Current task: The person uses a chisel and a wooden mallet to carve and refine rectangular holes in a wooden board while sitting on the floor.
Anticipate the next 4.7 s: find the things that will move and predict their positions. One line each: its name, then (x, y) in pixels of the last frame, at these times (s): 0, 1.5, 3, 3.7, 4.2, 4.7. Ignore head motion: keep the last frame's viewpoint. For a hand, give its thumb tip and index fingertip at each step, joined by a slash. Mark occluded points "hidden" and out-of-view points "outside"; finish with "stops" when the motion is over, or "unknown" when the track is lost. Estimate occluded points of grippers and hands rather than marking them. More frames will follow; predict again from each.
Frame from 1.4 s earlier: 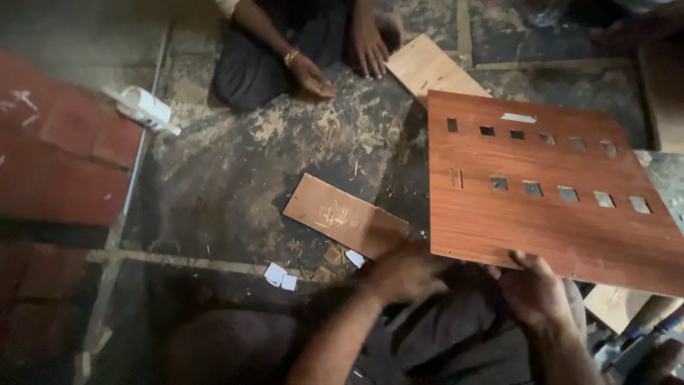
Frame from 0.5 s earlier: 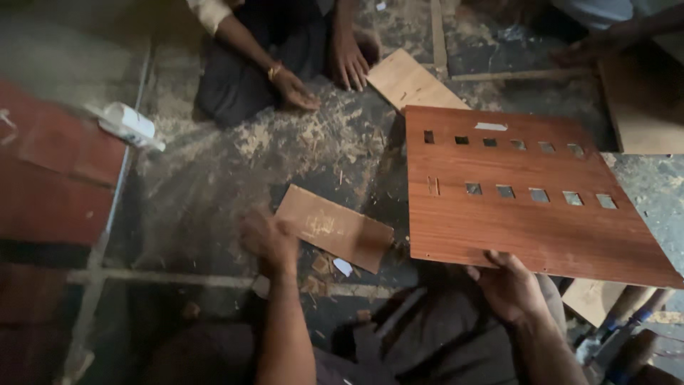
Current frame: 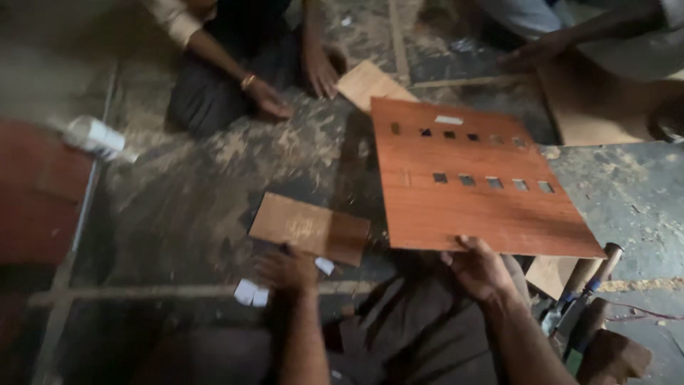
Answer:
reddish-brown board with rectangular holes: (470, 174) (351, 179) (331, 167) stops
wooden-handled chisel with blue and green neck: (582, 332) (582, 332) (609, 339) (605, 310) (377, 236) (306, 207)
wooden mallet: (615, 361) (615, 361) (615, 361) (615, 361) (615, 361) (636, 383)
left hand: (291, 239)/(262, 250) (322, 236)/(326, 241) (334, 236)/(329, 253) (480, 286)/(480, 287) (385, 208)/(385, 219) (293, 182)/(295, 189)
right hand: (467, 236)/(464, 228) (412, 213)/(417, 214) (577, 328)/(595, 329) (605, 316)/(603, 317) (537, 331)/(540, 314) (619, 382)/outside

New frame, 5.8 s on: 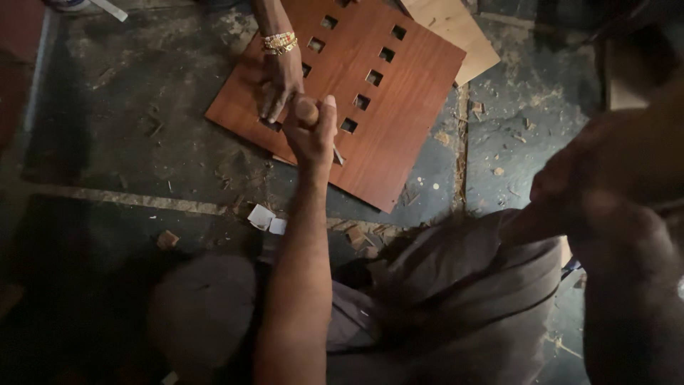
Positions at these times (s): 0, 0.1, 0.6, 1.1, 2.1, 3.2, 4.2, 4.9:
wooden-handled chisel with blue and green neck: (321, 133) (322, 134) (326, 126) (327, 132) hidden (341, 142) hidden (339, 138)
wooden mallet: (620, 171) (616, 157) (551, 100) (459, 83) (420, 136) (514, 136) (432, 137) (502, 135)
left hand: (331, 101)/(325, 114) (333, 102)/(327, 115) (341, 101)/(333, 116) (338, 100)/(332, 113) (371, 116)/(356, 106) (358, 116)/(350, 128) (366, 120)/(362, 114) (355, 110)/(347, 121)
right hand: (614, 213)/(586, 158) (619, 194)/(586, 149) (476, 121)/(510, 85) (454, 179)/(493, 115) (433, 207)/(451, 142) (461, 223)/(514, 147) (422, 208)/(447, 141) (452, 215)/(504, 146)

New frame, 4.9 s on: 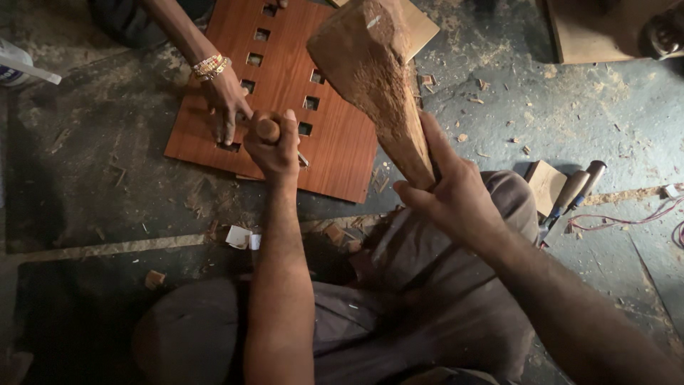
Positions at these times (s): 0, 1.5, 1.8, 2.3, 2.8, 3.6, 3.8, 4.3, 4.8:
wooden-handled chisel with blue and green neck: (282, 144) hidden (280, 142) (279, 143) (277, 144) (277, 147) (277, 147) (284, 142) (260, 132)
wooden mallet: (390, 107) (319, 124) (383, 84) (288, 118) (349, 95) (311, 127) (343, 112) (353, 99) (367, 108)
left hand: (289, 113)/(286, 126) (298, 114)/(282, 118) (287, 110)/(280, 127) (292, 119)/(274, 117) (280, 113)/(275, 128) (299, 120)/(275, 106) (285, 119)/(278, 129) (301, 120)/(292, 130) (274, 95)/(230, 79)
right hand: (400, 189)/(429, 110) (370, 179)/(366, 115) (382, 164)/(408, 79) (354, 145)/(335, 93) (376, 180)/(393, 91) (368, 179)/(357, 115) (372, 183)/(383, 108) (346, 165)/(374, 70) (379, 188)/(394, 116)

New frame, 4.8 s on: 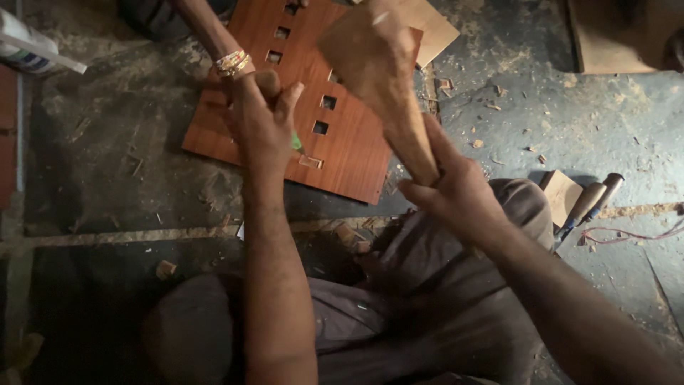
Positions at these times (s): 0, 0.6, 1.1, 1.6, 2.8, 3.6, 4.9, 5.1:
wooden-handled chisel with blue and green neck: (284, 123) (260, 138) (265, 141) (291, 122) (283, 126) hidden (282, 125) (283, 126)
wooden mallet: (395, 105) (401, 110) (402, 112) (357, 90) (357, 92) (302, 104) (411, 81) (313, 107)
left hand: (300, 86)/(257, 68) (229, 92)/(235, 107) (244, 98)/(249, 115) (311, 102)/(298, 104) (287, 85)/(276, 92) (302, 109)/(269, 94) (297, 97)/(296, 107) (305, 98)/(294, 99)
right hand: (403, 187)/(423, 113) (404, 197)/(424, 115) (404, 200)/(427, 120) (357, 132)/(367, 77) (383, 176)/(402, 93) (363, 152)/(352, 98) (377, 149)/(442, 30) (369, 144)/(355, 87)

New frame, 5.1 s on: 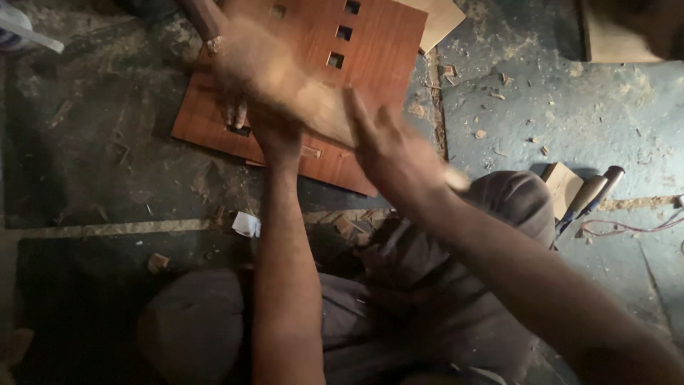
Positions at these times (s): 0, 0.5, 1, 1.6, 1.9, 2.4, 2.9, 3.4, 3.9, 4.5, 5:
reddish-brown board with rectangular holes: (299, 79) (299, 79) (299, 79) (299, 79) (299, 79) (299, 79) (299, 79) (299, 79) (287, 79) (273, 69) (279, 84)
wooden-handled chisel with blue and green neck: (275, 119) (277, 122) (279, 113) (274, 118) (276, 118) (271, 130) (265, 146) (408, 155) (425, 137) (396, 187) (396, 187)
wooden mallet: (305, 102) (388, 64) (420, 83) (420, 84) (424, 84) (319, 97) (367, 221) (373, 260) stops
left hand: (296, 92)/(285, 93) (272, 82)/(270, 96) (281, 81)/(266, 76) (280, 81)/(276, 103) (282, 83)/(277, 101) (309, 106)/(295, 103) (244, 88)/(249, 115) (348, 126)/(348, 137) (290, 156)/(297, 157) (285, 131)/(303, 138) (286, 151)/(288, 150)
right hand: (363, 140)/(349, 81) (369, 144)/(410, 39) (387, 166)/(417, 85) (384, 171)/(416, 94) (384, 167)/(407, 103) (366, 153)/(368, 84) (381, 269)/(372, 249) (380, 167)/(376, 170) (409, 153)/(413, 140) (284, 181)/(277, 171) (347, 234)/(342, 223)

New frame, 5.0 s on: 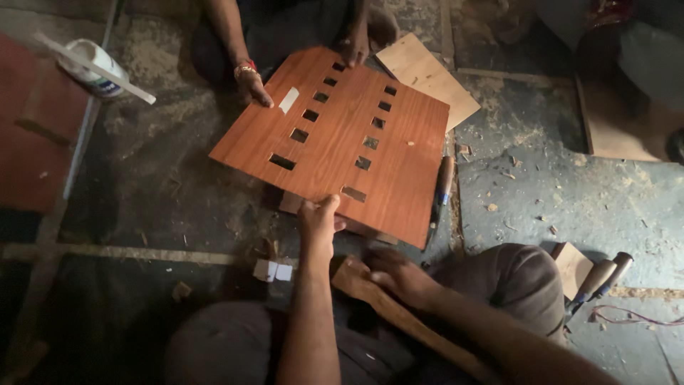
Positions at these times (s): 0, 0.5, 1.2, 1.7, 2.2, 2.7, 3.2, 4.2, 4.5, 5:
reddish-brown board with rectangular holes: (338, 141) (348, 145) (359, 145) stops
wooden-handled chisel with blue and green neck: (442, 196) (448, 201) (445, 195) (370, 166) (359, 165) (355, 162) (357, 164) (370, 167) (367, 166) (362, 163)
wooden mallet: (401, 318) (401, 318) (401, 318) (386, 302) (410, 303) (452, 244) (477, 234) (550, 186) (397, 178) (481, 158)
left hand: (333, 195)/(334, 195) (328, 207)/(332, 224) (346, 177)/(341, 200) (371, 148)/(364, 145) (368, 154)/(359, 161) (366, 154)/(357, 167) (367, 150)/(359, 162) (386, 160)/(378, 168) (376, 156)/(370, 163) (373, 158)/(367, 166)
right hand: (376, 278)/(373, 267) (432, 223)/(453, 201) (437, 223)/(432, 210) (409, 345)/(397, 288) (423, 326)/(412, 305) (460, 298)/(453, 257) (478, 297)/(471, 254) (490, 247)/(492, 218) (440, 236)/(446, 186) (467, 238)/(517, 175)

